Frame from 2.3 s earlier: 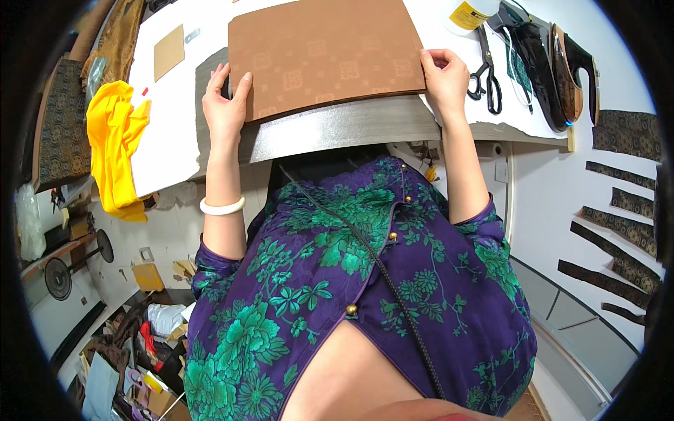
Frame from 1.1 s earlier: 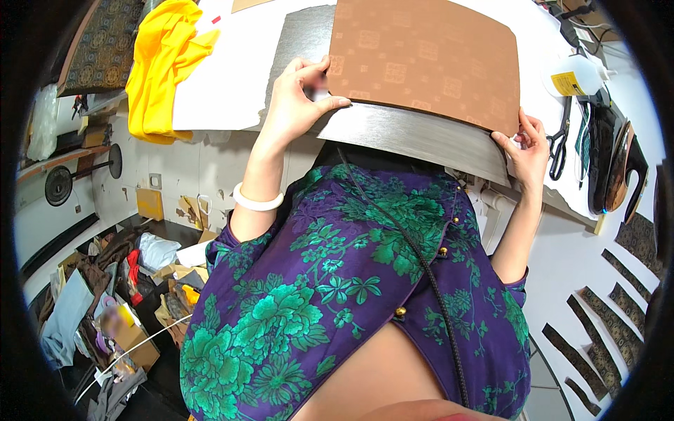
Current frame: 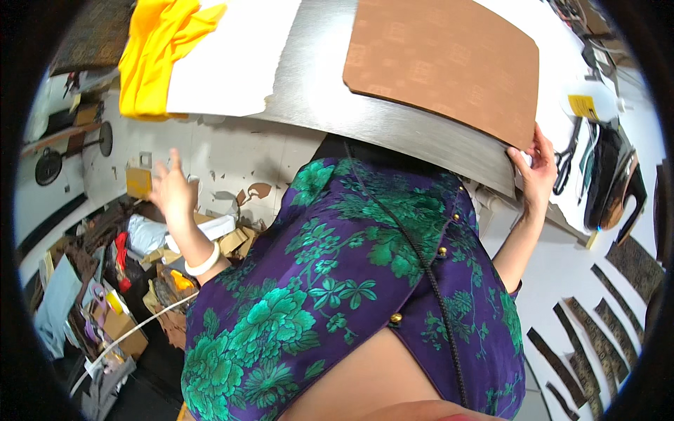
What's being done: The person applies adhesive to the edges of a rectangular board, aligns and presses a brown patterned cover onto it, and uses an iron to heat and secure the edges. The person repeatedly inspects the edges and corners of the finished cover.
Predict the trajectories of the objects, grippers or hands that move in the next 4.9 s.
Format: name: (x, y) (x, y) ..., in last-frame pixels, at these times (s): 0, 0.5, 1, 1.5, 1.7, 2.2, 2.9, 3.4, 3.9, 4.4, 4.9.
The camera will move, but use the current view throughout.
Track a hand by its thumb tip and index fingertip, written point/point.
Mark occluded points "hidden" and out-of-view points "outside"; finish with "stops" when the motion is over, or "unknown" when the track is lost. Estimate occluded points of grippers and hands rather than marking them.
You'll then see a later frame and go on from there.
brown fabric-covered board: (448, 65) (459, 73) (456, 68) (448, 65) (452, 62) (439, 49) (522, 68) (517, 59) (493, 54) (474, 41) (477, 43)
left hand: (189, 167)/(174, 157) (354, 96)/(336, 44) (331, 94)/(319, 51) (319, 90)/(310, 47) (310, 67)/(296, 39) (325, 5)/outside outside outside outside outside outside
right hand: (507, 150)/(531, 122) (505, 146)/(528, 122) (500, 143)/(516, 127) (502, 144)/(512, 122) (511, 138)/(525, 114) (531, 81)/(532, 77) (610, 125)/(610, 99) (607, 118)/(613, 99) (603, 115)/(610, 99) (606, 112)/(608, 100) (608, 110)/(610, 95)

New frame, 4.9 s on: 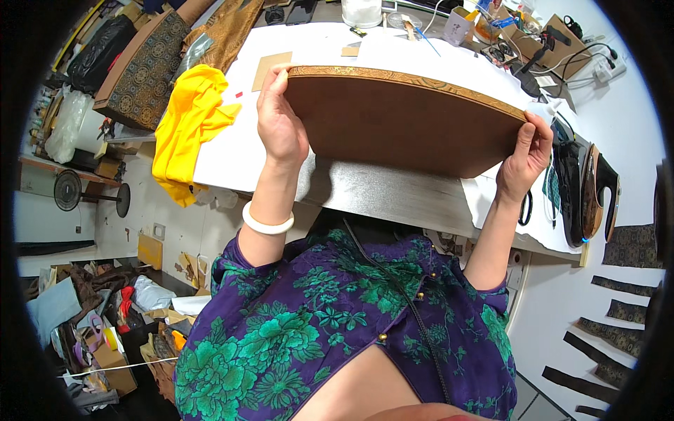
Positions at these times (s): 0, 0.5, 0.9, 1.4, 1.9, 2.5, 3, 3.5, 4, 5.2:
brown fabric-covered board: (400, 121) (398, 119) (400, 120) (399, 116) (399, 114) (421, 118) (434, 121) (417, 116) (390, 105) (376, 108)
left hand: (277, 74)/(296, 65) (281, 75)/(297, 61) (289, 67)/(309, 65) (280, 58)/(313, 68) (282, 65)/(326, 69) (320, 68)/(328, 57) (278, 72)/(287, 60) (263, 80)/(276, 66) (261, 81)/(277, 84) (294, 98)/(301, 87)
right hand: (527, 125)/(527, 112) (528, 125)/(529, 114) (536, 128)/(535, 112) (543, 127)/(539, 112) (547, 125)/(541, 110) (533, 132)/(546, 115) (528, 128)/(524, 113) (484, 130)/(489, 111) (496, 159)/(513, 117) (484, 104)/(475, 100)

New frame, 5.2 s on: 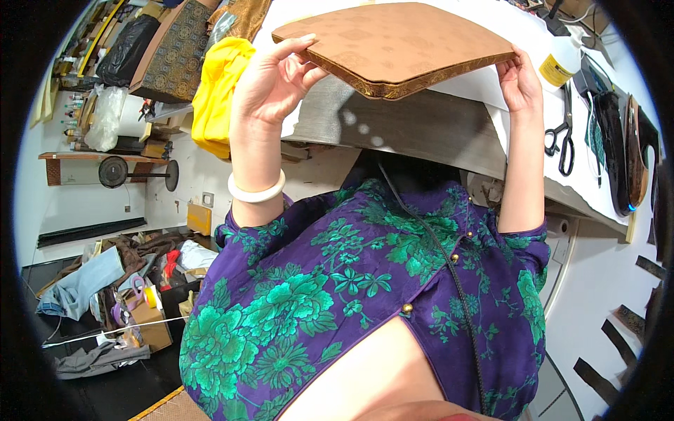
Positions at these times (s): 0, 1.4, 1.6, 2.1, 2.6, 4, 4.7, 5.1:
brown fabric-covered board: (395, 47) (401, 1) (382, 18) (398, 54) (401, 60) (405, 74) (437, 90) (423, 90)
left hand: (302, 39)/(310, 31) (255, 10)/(243, 6) (258, 14)/outside (272, 42)/(291, 23) (279, 44)/(297, 25) (431, 59)/(406, 30) (458, 78)/(441, 53) (446, 78)/(425, 58)
right hand: (514, 45)/(505, 42) (484, 2)/outside outside outside outside (493, 44)/(478, 23) (554, 79)/(518, 59) (509, 61)/(474, 54)

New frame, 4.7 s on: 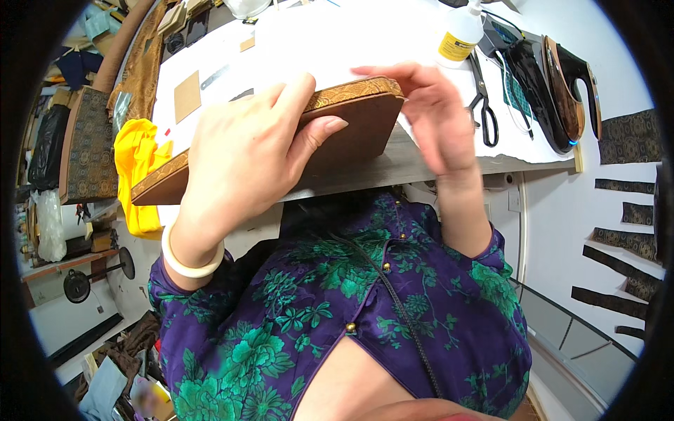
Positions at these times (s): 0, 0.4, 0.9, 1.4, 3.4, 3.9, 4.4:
brown fabric-covered board: (311, 145) (296, 151) (278, 148) (315, 119) (301, 145) (307, 149) (306, 152)
black and copper cordless iron: (573, 89) (573, 89) (573, 89) (573, 89) (476, 63) (476, 72) (461, 76)
left hand: (330, 121)/(303, 103) (317, 127)/(288, 115) (118, 217)/(122, 186) (133, 185)/(138, 161) (323, 117)/(297, 100) (321, 120)/(298, 98) (314, 123)/(296, 103)
right hand: (442, 72)/(395, 65) (382, 77)/(342, 84) (456, 70)/(412, 64) (481, 71)/(450, 57) (521, 33)/(500, 8) (487, 7)/(492, 12) (465, 8)/(477, 14)

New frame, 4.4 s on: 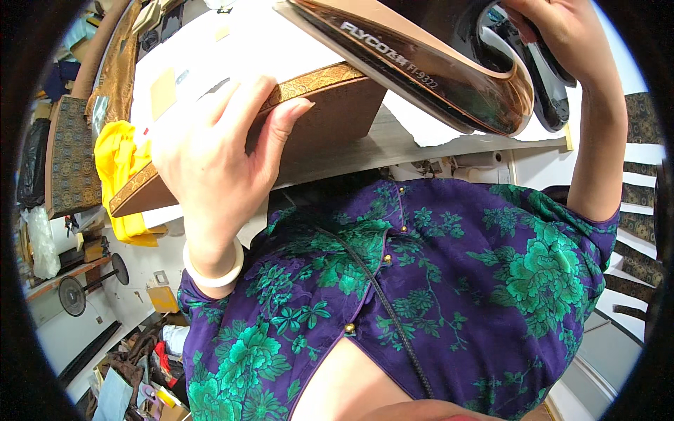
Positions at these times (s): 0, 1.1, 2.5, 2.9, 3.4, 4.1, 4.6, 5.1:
brown fabric-covered board: (284, 137) (279, 125) (277, 138) (278, 135) (289, 127) (278, 136) (253, 149) (265, 142)
black and copper cordless iron: (453, 47) (459, 73) (445, 72) (452, 80) (469, 86) (488, 115) (480, 113) (516, 107)
left hand: (291, 104)/(270, 84) (289, 95)/(259, 77) (280, 98)/(262, 79) (278, 96)/(258, 79) (282, 77)/(268, 69) (325, 121)/(302, 92) (299, 138)/(281, 101) (292, 91)/(276, 70)
right hand: outside outside/(504, 11) outside outside outside/(502, 10) (549, 104)/(543, 99) (540, 112)/(531, 95) (572, 106)/(560, 108)

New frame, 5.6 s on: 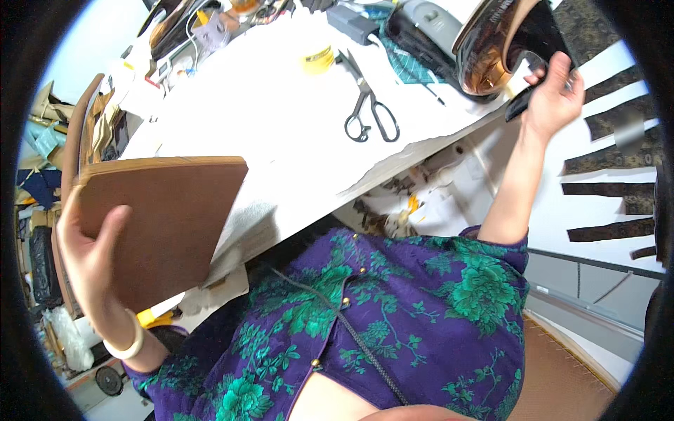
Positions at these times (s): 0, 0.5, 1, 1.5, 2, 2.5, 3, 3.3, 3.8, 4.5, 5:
brown fabric-covered board: (163, 226) (157, 193) (167, 213) (140, 261) (156, 255) (162, 241) (154, 222) (158, 222) (171, 222) (188, 244) (186, 245)
black and copper cordless iron: (511, 47) (469, 26) (475, 38) stops
left hand: (121, 209)/(105, 181) (78, 218)/(81, 204) (103, 265)/(93, 244) (120, 296)/(102, 282) (127, 290)/(107, 273) (138, 279)/(115, 258) (116, 278)/(114, 251) (125, 276)/(125, 249) (143, 261)/(146, 241) (172, 230)/(190, 205) (167, 234)/(179, 209)
right hand: (558, 53)/(558, 58) outside (165, 117)/(164, 48) (134, 206)/(111, 159) (152, 223)/(136, 177) (160, 206)/(151, 167) (218, 180)/(215, 142) (197, 193)/(194, 151) (192, 212)/(176, 155) (181, 319)/(132, 228) (181, 310)/(137, 235)

